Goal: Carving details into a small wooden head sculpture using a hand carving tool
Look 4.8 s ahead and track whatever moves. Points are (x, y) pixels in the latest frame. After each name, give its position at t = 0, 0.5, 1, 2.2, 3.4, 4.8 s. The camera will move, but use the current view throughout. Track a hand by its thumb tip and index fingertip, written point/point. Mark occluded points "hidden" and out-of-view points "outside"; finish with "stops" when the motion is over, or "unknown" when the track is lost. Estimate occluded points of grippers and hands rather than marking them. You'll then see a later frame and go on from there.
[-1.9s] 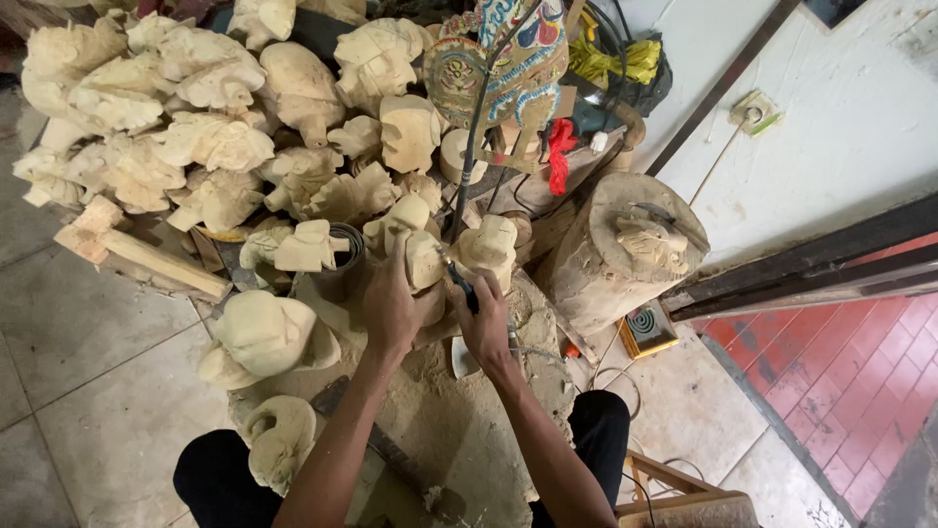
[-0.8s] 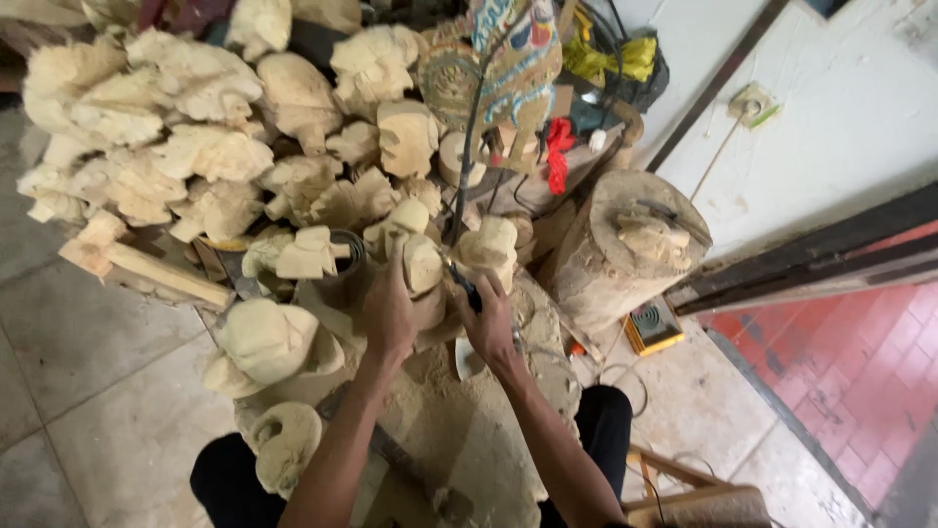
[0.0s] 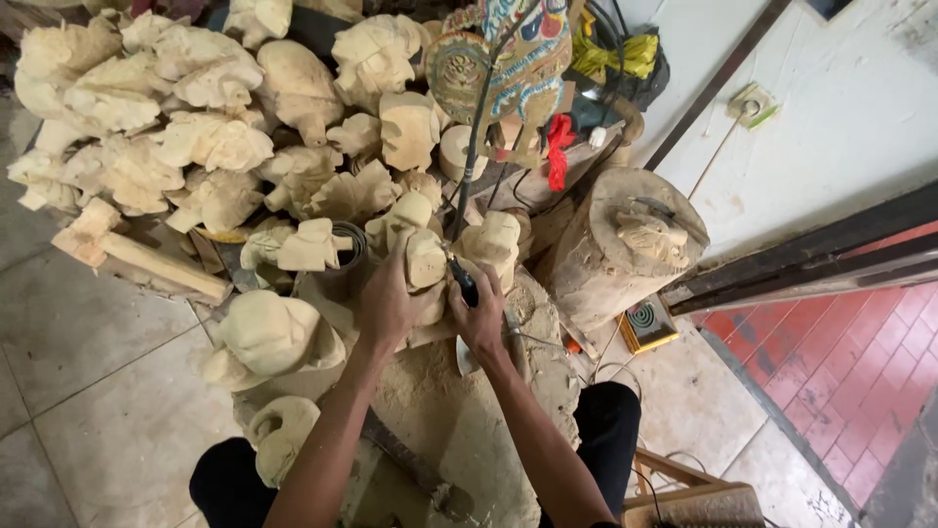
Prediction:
right hand: (456, 280)/(460, 259) (456, 283)/(461, 261) (462, 286)/(457, 266) (451, 285)/(448, 264) (449, 289)/(440, 266) (452, 284)/(448, 265)

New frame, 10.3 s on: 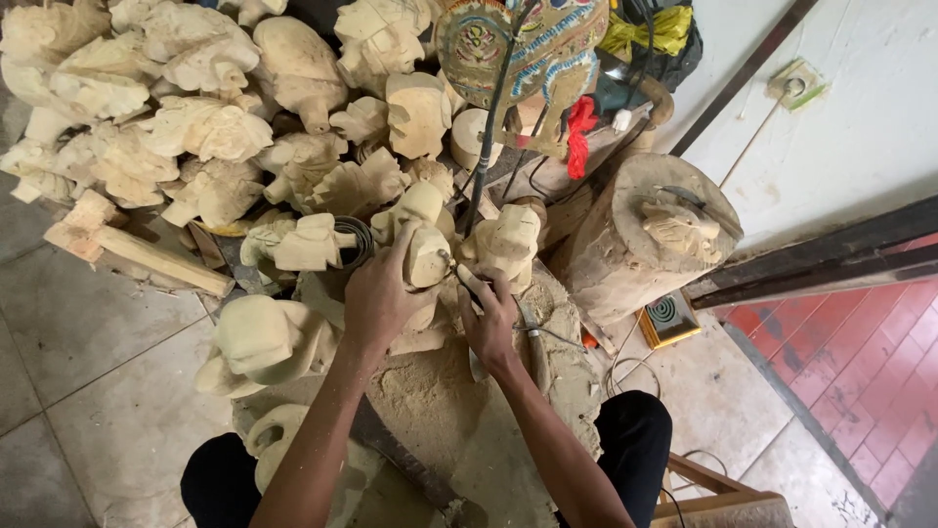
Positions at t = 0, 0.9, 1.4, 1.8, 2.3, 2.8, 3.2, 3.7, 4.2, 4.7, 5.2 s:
small pale wooden sculpture: (427, 273) (423, 273) (422, 273) (422, 273) (420, 273) (420, 275) (428, 268) (451, 278) (430, 285) stops
black-handled carving tool: (469, 290) (469, 288) (468, 289) (465, 288) (470, 289) (470, 293) (478, 277) (509, 272) (474, 280) (470, 289) (464, 288)
left hand: (442, 288)/(416, 221) (438, 288)/(415, 217) (440, 285)/(414, 216) (440, 285)/(411, 216) (438, 287)/(414, 217) (439, 287)/(414, 217) (441, 287)/(422, 218) (455, 305)/(449, 241) (443, 300)/(430, 236) stops
right hand: (464, 283)/(461, 265) (465, 285)/(463, 265) (462, 284)/(462, 266) (460, 288)/(462, 270) (462, 284)/(463, 266) (459, 287)/(459, 268) (475, 274)/(474, 254) (498, 271)/(505, 248) (473, 291)/(469, 272) (463, 291)/(457, 273) (464, 291)/(456, 275)

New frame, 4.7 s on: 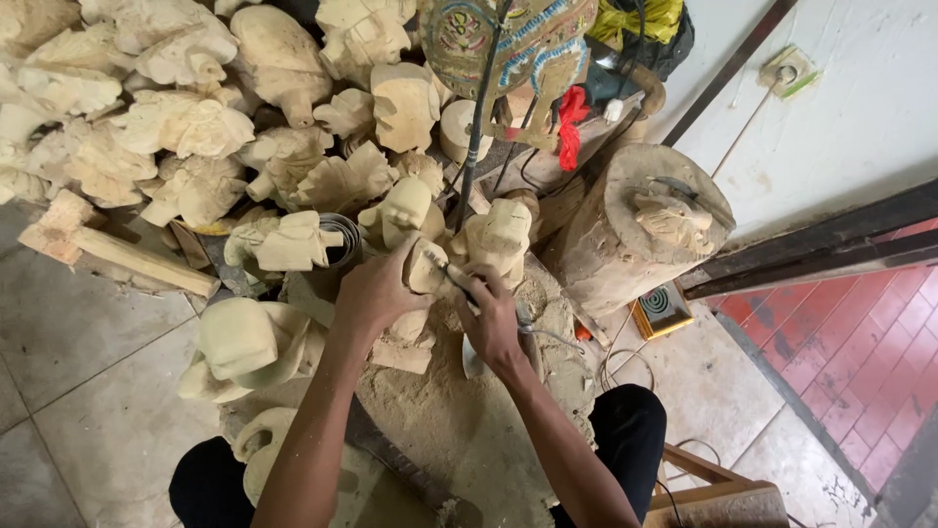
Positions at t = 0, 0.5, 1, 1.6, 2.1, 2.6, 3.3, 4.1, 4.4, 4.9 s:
small pale wooden sculpture: (422, 282) (418, 282) (416, 281) (413, 281) stops
left hand: (432, 299)/(421, 233) (431, 300)/(416, 231) (428, 299)/(416, 231) (429, 301)/(408, 233) (413, 300)/(396, 235) (413, 301)/(399, 240) (409, 295)/(389, 238) (413, 300)/(394, 238) (412, 300)/(391, 238) (417, 293)/(394, 234)
right hand: (454, 290)/(447, 271) (454, 290)/(445, 273) (455, 292)/(446, 272) (459, 292)/(450, 269) (459, 293)/(458, 270) (455, 296)/(448, 274) (450, 297)/(442, 276) (456, 310)/(449, 296) stops

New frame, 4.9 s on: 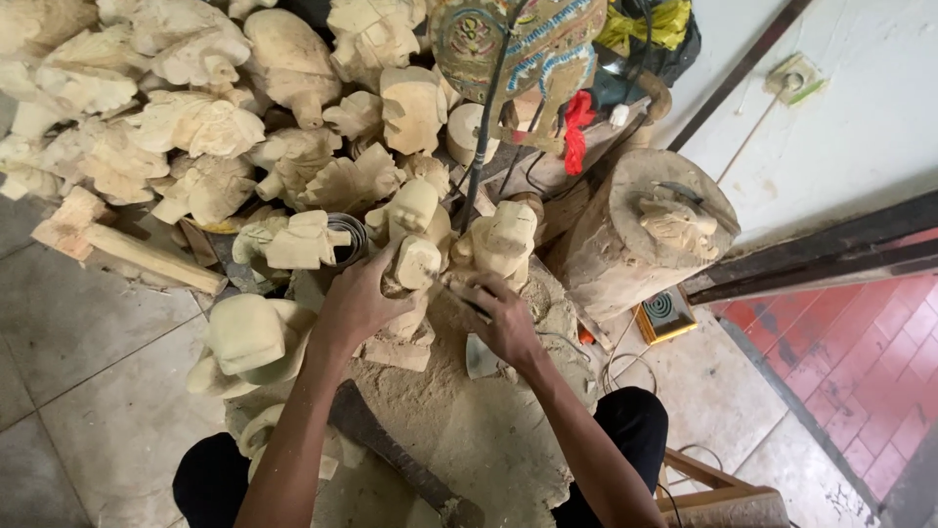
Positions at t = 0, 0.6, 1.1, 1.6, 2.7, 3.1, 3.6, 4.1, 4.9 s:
left hand: (421, 293)/(400, 234) (420, 294)/(398, 236) (417, 296)/(399, 238) (419, 292)/(399, 238) (419, 298)/(399, 239) (421, 294)/(400, 238) (416, 305)/(402, 237) (419, 294)/(399, 237) (404, 273)/(396, 241)
right hand: (463, 306)/(453, 291) (462, 303)/(456, 293) (466, 299)/(456, 284) (464, 303)/(455, 287) (466, 287)/(458, 269) (466, 293)/(458, 277) (466, 293)/(461, 274) (463, 295)/(453, 284) (458, 306)/(451, 294)

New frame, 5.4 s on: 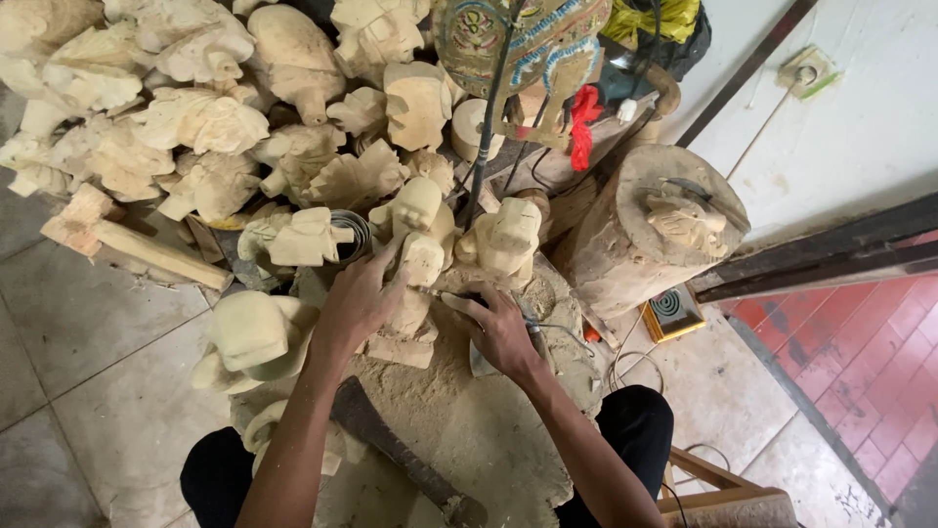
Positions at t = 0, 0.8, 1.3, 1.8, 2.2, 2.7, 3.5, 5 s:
black-handled carving tool: (459, 305) (468, 297) (469, 283) (463, 279) (466, 276) (471, 271) (452, 278) (454, 285)
left hand: (407, 267)/(400, 236) (409, 271)/(400, 242) (408, 267)/(404, 238) (409, 271)/(400, 243) (413, 270)/(405, 237) (413, 268)/(404, 238) (429, 288)/(401, 240) (432, 289)/(409, 234)
right hand: (454, 315)/(445, 303) (463, 302)/(455, 290) (466, 291)/(457, 276) (464, 288)/(454, 274) (464, 286)/(453, 274) (466, 283)/(457, 268) (455, 289)/(440, 269) (452, 288)/(438, 275)

